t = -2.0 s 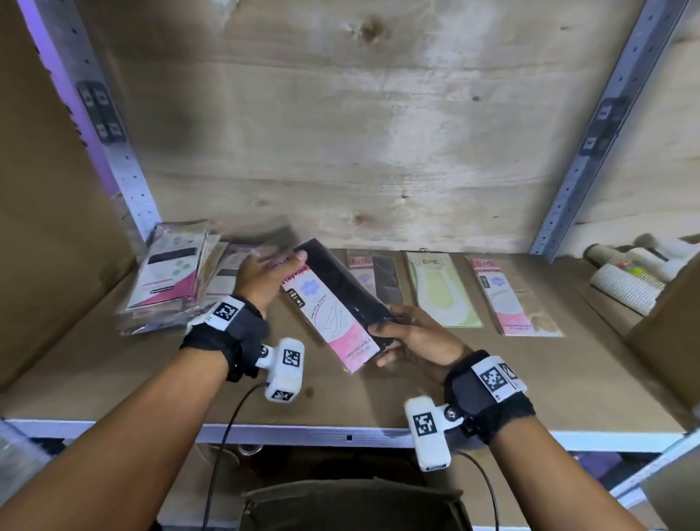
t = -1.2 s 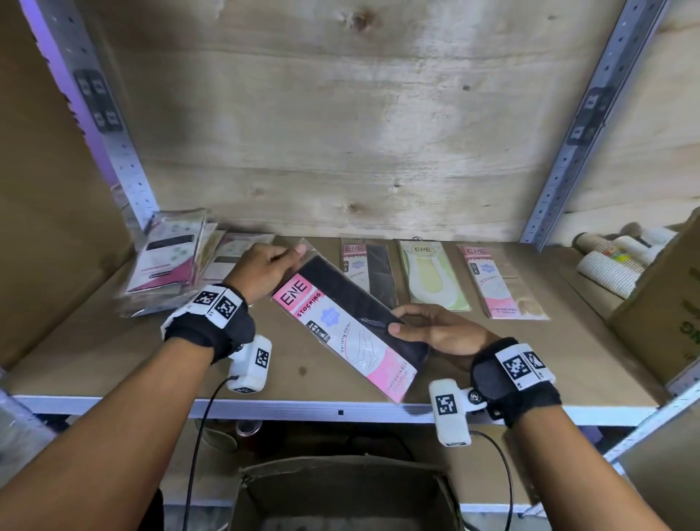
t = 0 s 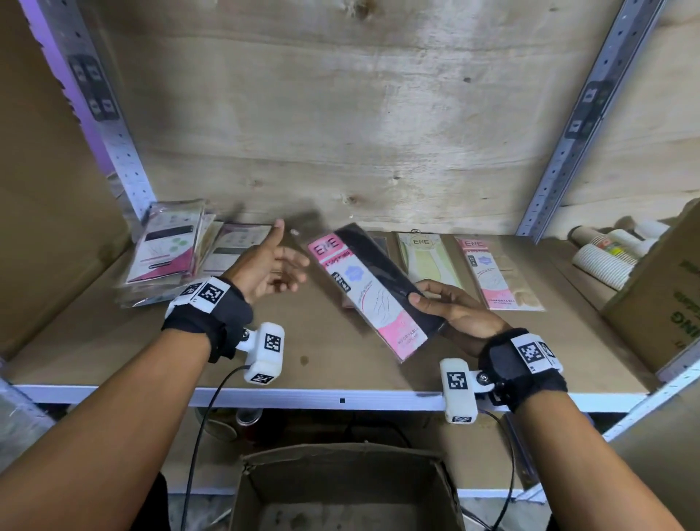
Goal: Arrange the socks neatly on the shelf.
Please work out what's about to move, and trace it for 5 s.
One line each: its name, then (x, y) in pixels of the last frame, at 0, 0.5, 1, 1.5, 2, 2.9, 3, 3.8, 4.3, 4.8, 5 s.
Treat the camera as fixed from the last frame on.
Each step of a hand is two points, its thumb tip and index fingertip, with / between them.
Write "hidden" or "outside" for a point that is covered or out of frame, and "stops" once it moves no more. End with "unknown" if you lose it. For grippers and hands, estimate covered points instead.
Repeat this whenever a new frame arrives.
pink-label black stocking packet: (375, 290) (369, 278) (369, 260) (368, 261) (367, 265) (366, 258) stops
purple-label beige stocking packet: (234, 249) (234, 249) (234, 249) (234, 249) (234, 249) (201, 257) (201, 256) (251, 228) (278, 255) (334, 277) (353, 284)
left hand: (283, 219)/(307, 264) (356, 318)/(357, 309) (349, 291)/(342, 282) (348, 288)/(345, 284) (353, 289)/(346, 286) (191, 260)/(191, 263) (183, 263)/(183, 268) (267, 256)/(260, 246) (297, 242)/(297, 250) (333, 266)/(329, 264) (337, 261)/(332, 260)
right hand: (410, 299)/(405, 297) (388, 311)/(392, 295) (385, 291)/(392, 284) (383, 281)/(394, 282) (386, 286)/(398, 278) (234, 268)/(262, 275) (229, 277)/(266, 273) (310, 226)/(297, 236) (326, 254)/(327, 259) (355, 274)/(348, 278) (371, 287)/(361, 283)

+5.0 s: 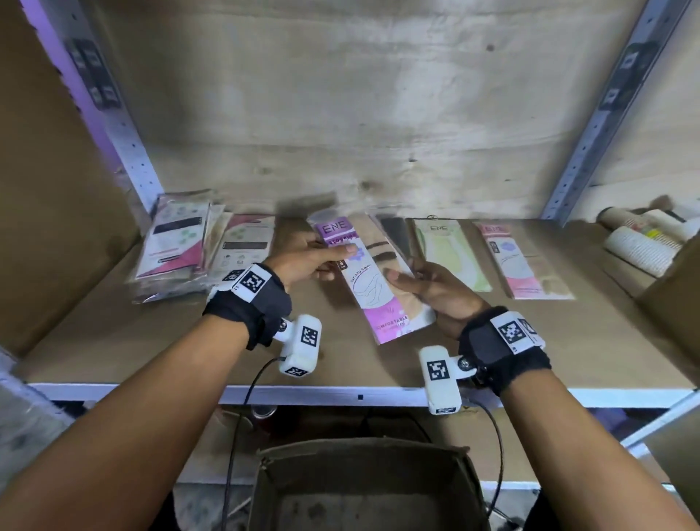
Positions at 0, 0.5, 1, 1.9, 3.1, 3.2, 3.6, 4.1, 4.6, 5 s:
purple-label beige stocking packet: (374, 276) (396, 307) (407, 321) (398, 323) (434, 273) (434, 272) (410, 263) (301, 236) (288, 247) (259, 231)
left hand: (353, 251)/(348, 250) (339, 233)/(338, 245) (357, 234)/(337, 259) (340, 226)/(321, 257) (410, 316)/(413, 314) (407, 317)/(412, 313) (382, 311)/(376, 305) (302, 277)/(289, 269) (295, 286)/(278, 273) (287, 261)/(267, 259)
right hand: (390, 278)/(379, 274) (409, 313)/(400, 304) (423, 324)/(411, 315) (424, 323)/(415, 312) (430, 284)/(434, 279) (430, 284)/(429, 282) (427, 312)/(425, 285) (332, 262)/(350, 241) (323, 278)/(343, 255) (327, 266)/(339, 257)

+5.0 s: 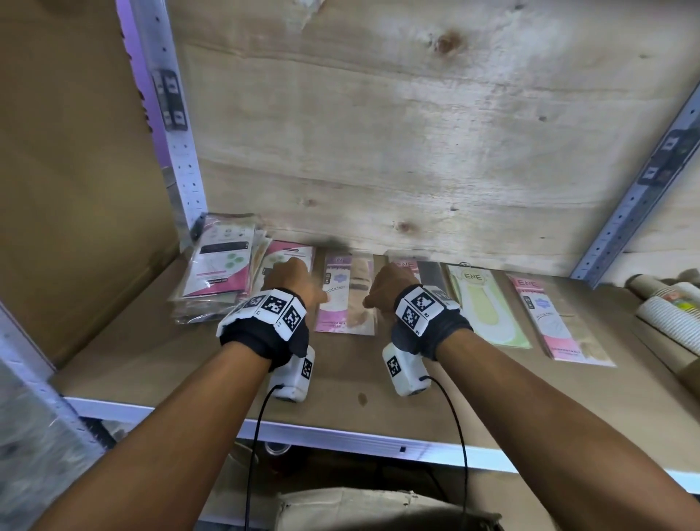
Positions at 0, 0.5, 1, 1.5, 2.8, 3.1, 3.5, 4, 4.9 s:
pink-label beige stocking packet: (282, 263) (286, 280) (284, 275) (309, 247) (431, 341) (431, 349) (436, 350) (444, 354) (423, 269)
left hand: (330, 296)/(308, 291) (265, 260)/(266, 265) (250, 263)/(255, 270) (297, 209)/(298, 239) (382, 266)/(377, 261) (384, 254)/(385, 273) (385, 266)/(396, 294) (359, 237)/(367, 272) (431, 279)/(430, 277)
right hand: (366, 304)/(378, 296) (285, 292)/(306, 283) (286, 291)/(303, 284) (337, 280)/(335, 263) (464, 343)/(454, 329) (468, 355)/(457, 335) (478, 360)/(463, 337) (478, 356)/(465, 337) (490, 313)/(475, 341)

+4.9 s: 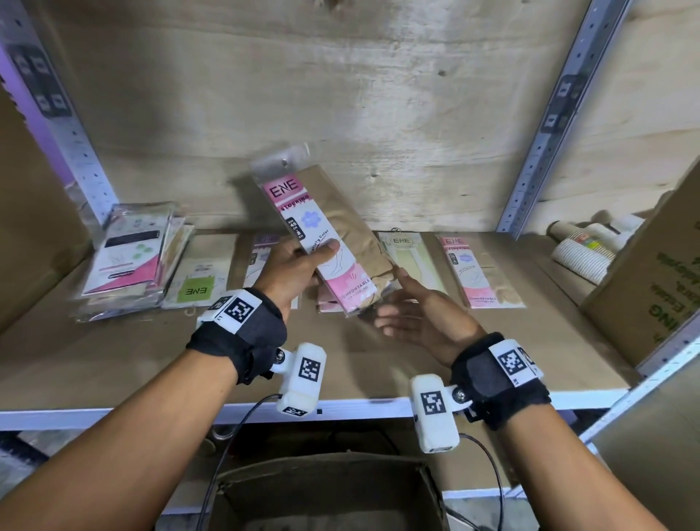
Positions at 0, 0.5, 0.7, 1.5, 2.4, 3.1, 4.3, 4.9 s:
pink-label beige stocking packet: (328, 235) (364, 260) (387, 257) (481, 256) (482, 268) (472, 261) stops
green packet of pink liner socks: (202, 269) (202, 269) (202, 269) (202, 269) (202, 269) (202, 269) (192, 267) (232, 241)
left hand: (335, 245)/(337, 243) (365, 259)/(368, 259) (399, 268)/(394, 277) (489, 280)/(475, 275) (494, 291)/(465, 279) (418, 246)/(407, 260) (136, 225)/(149, 239) (208, 258)/(218, 212)
right hand: (395, 271)/(386, 300) (406, 287)/(395, 285) (428, 285)/(424, 279) (505, 279)/(515, 276) (515, 291)/(517, 283) (504, 274)/(500, 270) (195, 267)/(222, 244) (255, 221)/(257, 224)

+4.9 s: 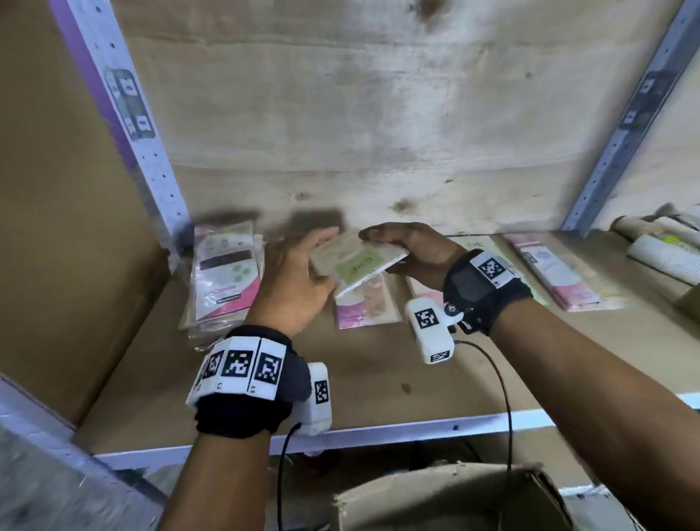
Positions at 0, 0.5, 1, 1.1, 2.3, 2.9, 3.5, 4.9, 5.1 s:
green packet of pink liner socks: (357, 259) (467, 204) (492, 266) (494, 274) (518, 247) (507, 264) (508, 266) (499, 263) (499, 263)
pink-label black stocking packet: (225, 270) (225, 270) (225, 270) (225, 270) (225, 270) (225, 270) (225, 270) (229, 268) (242, 272)
left hand: (334, 279)/(340, 231) (456, 200)/(447, 194) (465, 238)/(456, 238) (459, 228)/(451, 230) (516, 279)/(498, 270) (507, 284)/(487, 275) (509, 276)/(485, 267) (200, 284)/(202, 293) (193, 289)/(199, 291)
right hand: (368, 236)/(362, 239) (502, 206)/(480, 209) (523, 266)/(520, 271) (521, 271)/(513, 275) (539, 266)/(532, 265) (530, 281)/(530, 274) (533, 275)/(530, 270) (235, 291)/(252, 292) (253, 298)/(267, 293)

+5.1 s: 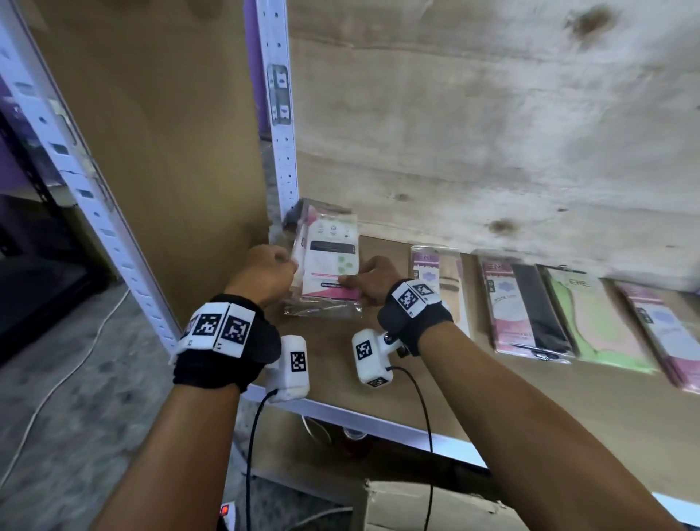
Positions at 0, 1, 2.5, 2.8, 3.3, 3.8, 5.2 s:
pink-label black stocking packet: (330, 255) (521, 257) (496, 336) (502, 333) (528, 309) (527, 282) (536, 304)
left hand: (294, 261)/(298, 264) (505, 286)/(501, 283) (447, 241)/(436, 276) (461, 259)/(460, 292) (447, 242)/(458, 280) (520, 324)/(512, 303) (483, 282)/(467, 292)
right hand: (337, 281)/(351, 280) (581, 276)/(566, 289) (581, 366)/(572, 368) (585, 365)/(572, 366) (593, 347)/(591, 339) (554, 320)/(557, 316) (574, 304)/(578, 297)

